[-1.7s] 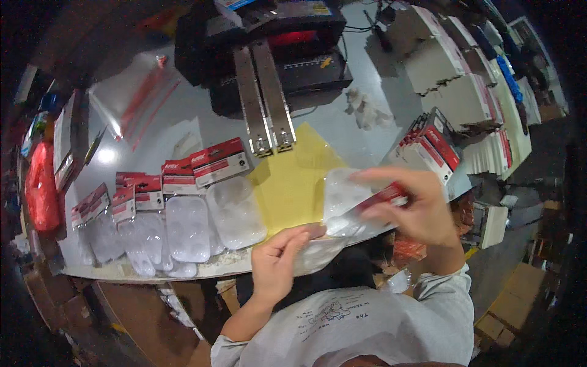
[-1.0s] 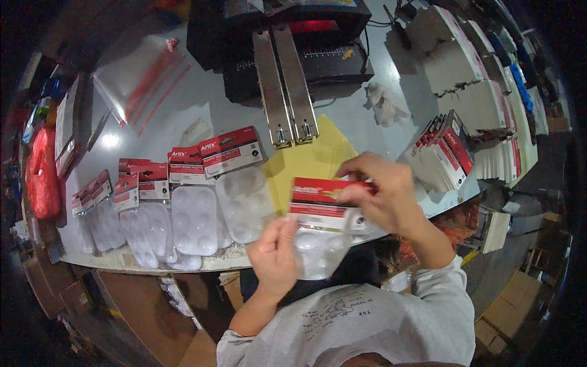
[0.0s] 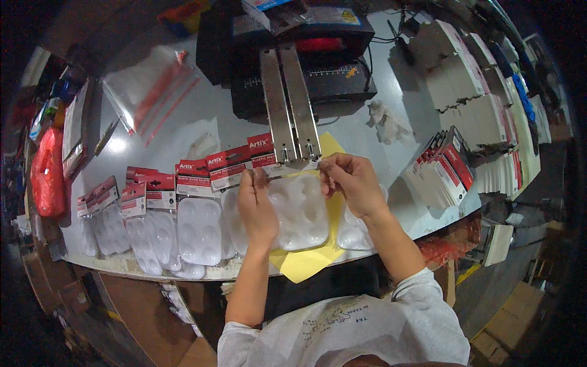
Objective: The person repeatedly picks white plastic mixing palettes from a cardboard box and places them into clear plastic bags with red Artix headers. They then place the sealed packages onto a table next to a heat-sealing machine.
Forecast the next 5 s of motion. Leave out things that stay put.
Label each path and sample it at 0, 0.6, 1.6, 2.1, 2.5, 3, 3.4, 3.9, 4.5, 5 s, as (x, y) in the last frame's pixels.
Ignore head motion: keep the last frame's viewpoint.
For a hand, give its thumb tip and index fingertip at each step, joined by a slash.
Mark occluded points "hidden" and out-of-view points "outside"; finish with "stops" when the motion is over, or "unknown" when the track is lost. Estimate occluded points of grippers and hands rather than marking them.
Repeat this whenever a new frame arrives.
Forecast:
bagged white mixing palette: (299, 212) (245, 223) (225, 220) (225, 220) (225, 220) (225, 220) (225, 220) (225, 220) hidden hidden
red Artix header card: (278, 153) (224, 172) (199, 172) stops
bagged white mixing palette: (358, 220) (358, 220) (317, 252) (331, 252) (330, 270) (307, 261) (301, 237) (300, 218) (211, 213) (205, 216)
red Artix header card: (456, 160) (456, 160) (454, 157) (462, 182) (345, 227) (311, 208) (289, 180) (283, 155) (186, 166) (185, 166)
bagged white mixing palette: hidden hidden (369, 212) (369, 212) (369, 212) (369, 212) (369, 212) (369, 212) (369, 212) (352, 236)
left hand: (259, 172)/(263, 185) (208, 187)/(204, 180) (292, 216)/(297, 209) (316, 232)/(325, 225) (315, 244)/(317, 240) (281, 226)/(285, 226) (262, 200)/(269, 210) (258, 175)/(265, 184) (219, 188)/(195, 181) (334, 208)/(325, 203)
right hand: (324, 166)/(320, 174) (415, 154)/(433, 139) (437, 176)/(464, 141) (440, 186)/(459, 168) (335, 236)/(351, 217) (348, 225)/(346, 224) (328, 194)/(324, 201) (327, 172)/(320, 176) (437, 187)/(464, 148) (436, 188)/(459, 159)

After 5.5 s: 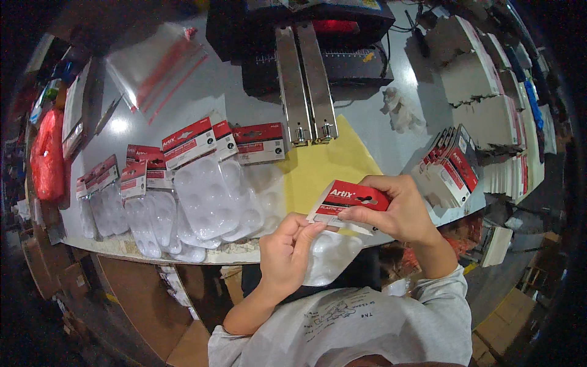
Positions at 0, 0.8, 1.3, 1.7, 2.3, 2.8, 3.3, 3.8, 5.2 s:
bagged white mixing palette: (330, 257) (324, 224) (299, 200) (186, 216) hidden hidden hidden hidden hidden
red Artix header card: (350, 206) (309, 168) (288, 132) (188, 166) hidden hidden hidden hidden hidden
pile of packaged Artix palettes: (209, 206) (209, 206) (209, 206) (173, 202) (137, 180) hidden hidden hidden hidden
left hand: (315, 224)/(317, 227) (273, 190)/(279, 189) (274, 162)/(274, 168) (261, 201)/(233, 160) (151, 204)/(139, 182) (377, 273)/(385, 260) (401, 247)/(412, 234) (409, 256)/(416, 244) (412, 258)/(424, 245)
right hand: (344, 216)/(351, 200) (342, 188)/(338, 196) (343, 151)/(337, 159) (274, 200)/(284, 162) (336, 225)/(356, 199) (380, 305)/(378, 307) (372, 237)/(375, 242) (355, 252)/(359, 259) (360, 247)/(365, 258)

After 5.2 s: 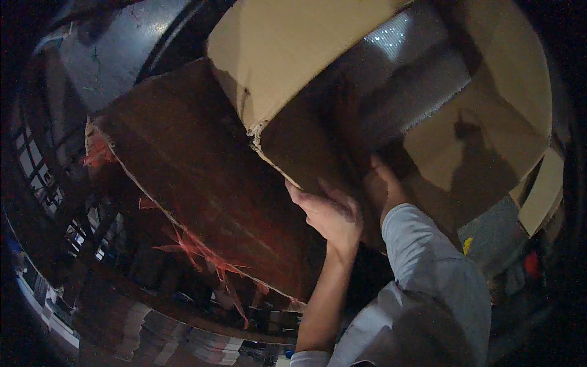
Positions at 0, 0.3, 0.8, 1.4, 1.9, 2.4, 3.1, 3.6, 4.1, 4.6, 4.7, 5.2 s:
red Artix header card: (204, 359) (204, 359) (204, 359) (204, 359) (204, 359) (204, 359) (204, 359) (204, 359) (204, 359) (204, 359) (204, 359) (194, 340)
stack of bagged white palettes: hidden hidden hidden (399, 326) outside (296, 365) outside outside outside outside outside outside
stack of bagged white palettes: hidden hidden hidden hidden hidden hidden (265, 347) (270, 366) (270, 362) stops
left hand: (329, 178)/(283, 172) (328, 181)/(281, 175) (340, 168)/(298, 161) (441, 251)/(360, 251) outside/(298, 346) (322, 349)/(304, 327) outside/(298, 348) outside/(301, 366) (298, 353)/(293, 340) (301, 349)/(288, 344) (298, 349)/(290, 338) (285, 344)/(289, 341)
right hand: (354, 150)/(373, 125) (344, 131)/(363, 103) (334, 103)/(350, 72) (403, 229)/(432, 153) outside (299, 357)/(272, 352) (280, 352)/(254, 344) outside (274, 359)/(250, 354) (290, 363)/(290, 366) (281, 366)/outside (216, 338)/(171, 333)

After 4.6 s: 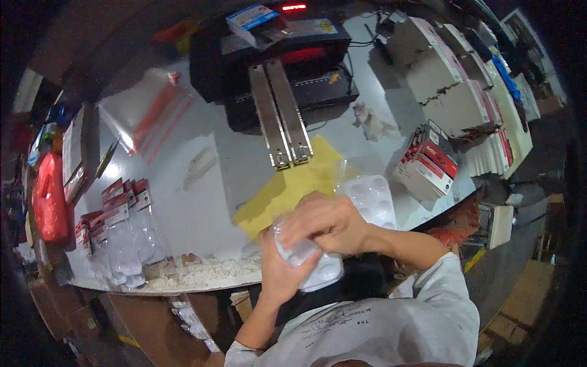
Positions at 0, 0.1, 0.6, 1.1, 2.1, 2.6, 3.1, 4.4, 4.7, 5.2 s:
bagged white mixing palette: (307, 252) (304, 244) (303, 242) (298, 244) (315, 261) (302, 263) (295, 214) (217, 229) stops
red Artix header card: (437, 156) (437, 156) (432, 154) (431, 155) (326, 211) (288, 202) (272, 160) (193, 190) stops
bagged white mixing palette: hidden hidden hidden hidden hidden hidden (303, 262) (300, 250) (324, 262) (317, 259)
red Artix header card: hidden hidden hidden hidden (431, 152) (431, 152) (431, 152) (432, 152) (353, 201) (317, 209)
left hand: (316, 253)/(286, 219) (313, 247)/(286, 219) (274, 210)/(265, 212) (265, 215)/(260, 220) (297, 232)/(297, 232) (261, 223)/(273, 224) (254, 181)/(264, 193) (266, 218)/(267, 215) (302, 232)/(311, 228) (297, 228)/(301, 228)
right hand: (301, 240)/(291, 240) (331, 233)/(320, 238) (422, 181)/(440, 130) (418, 182)/(437, 136) (323, 220)/(327, 200) (331, 210)/(330, 219) (315, 167)/(313, 174) (412, 178)/(434, 143) (338, 222)/(344, 186) (303, 212)/(323, 200)

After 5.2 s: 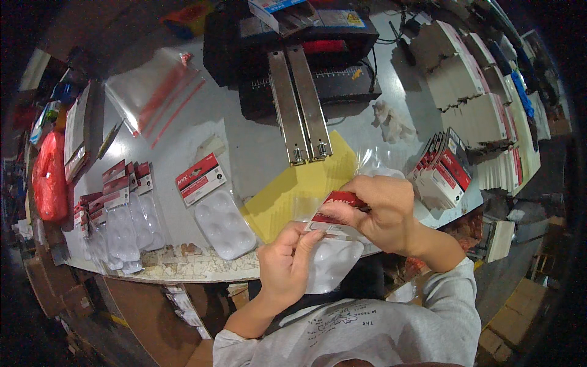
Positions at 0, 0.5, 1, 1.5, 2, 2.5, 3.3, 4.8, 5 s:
bagged white mixing palette: (330, 262) (318, 259) (316, 256) (313, 214) (214, 231) stops
red Artix header card: (341, 213) (322, 197) (312, 192) (297, 148) (202, 181) stops
bagged white mixing palette: hidden hidden hidden (331, 263) (331, 263) (331, 263) (312, 237) (328, 261) (328, 259)
red Artix header card: (455, 167) (455, 167) (455, 167) (455, 167) (455, 167) (455, 167) (455, 167) (343, 206) (341, 210)
bagged white mixing palette: (386, 207) (386, 207) (386, 207) (386, 207) (386, 207) (374, 232) (377, 237) stops
stack of bagged white palettes: (326, 269) (326, 269) (326, 269) (326, 269) (326, 269) (312, 235) (330, 251) stops
stack of bagged white palettes: (385, 212) (385, 212) (385, 212) (385, 212) (385, 212) (373, 235) (377, 249) stops
left hand: (315, 230)/(317, 229) (282, 220)/(294, 220) (274, 213)/(284, 216) (267, 180)/(275, 183) (337, 216)/(319, 187) (330, 252)/(302, 214) (289, 221)/(273, 209) (308, 229)/(311, 230) (310, 227)/(309, 228)
right hand: (325, 214)/(347, 203) (354, 214)/(355, 221) (345, 208)/(347, 223) (335, 163)/(332, 174) (378, 186)/(406, 155) (357, 222)/(379, 182) (385, 114)/(385, 99) (338, 223)/(343, 200) (338, 231)/(345, 204)

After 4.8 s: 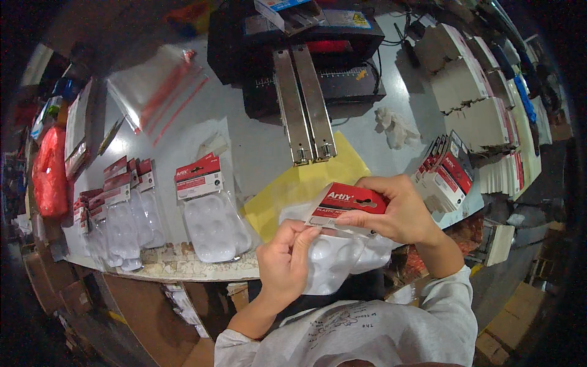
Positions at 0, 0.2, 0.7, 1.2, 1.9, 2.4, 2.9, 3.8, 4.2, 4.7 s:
bagged white mixing palette: (330, 262) (330, 260) (317, 254) (312, 218) (239, 218) (239, 218) (239, 218) (239, 218) (239, 218) hidden
red Artix header card: (347, 207) (344, 212) (312, 193) (295, 156) (217, 171) (217, 171) (217, 171) (217, 171) (217, 171) hidden
bagged white mixing palette: (371, 250) (371, 250) (371, 250) (371, 250) (371, 250) (371, 225) (338, 264) (322, 250) (313, 214) (225, 224)
red Artix header card: (457, 168) (457, 168) (457, 168) (457, 168) (452, 162) (460, 170) (349, 210) (306, 186) (293, 151) (207, 168)
left hand: (311, 229)/(313, 231) (312, 227)/(311, 229) (281, 214)/(290, 216) (272, 179)/(275, 190) (345, 211)/(328, 190) (323, 209)/(317, 214) (318, 230)/(317, 231) (277, 208)/(286, 214) (265, 182)/(273, 186) (243, 209)/(217, 178)
right hand: (341, 224)/(346, 201) (341, 232)/(348, 205) (356, 213)/(353, 220) (340, 171)/(335, 178) (438, 179)/(462, 144) (443, 177)/(459, 152) (337, 221)/(351, 204) (345, 201)/(342, 212) (339, 167)/(333, 173) (446, 181)/(465, 150)

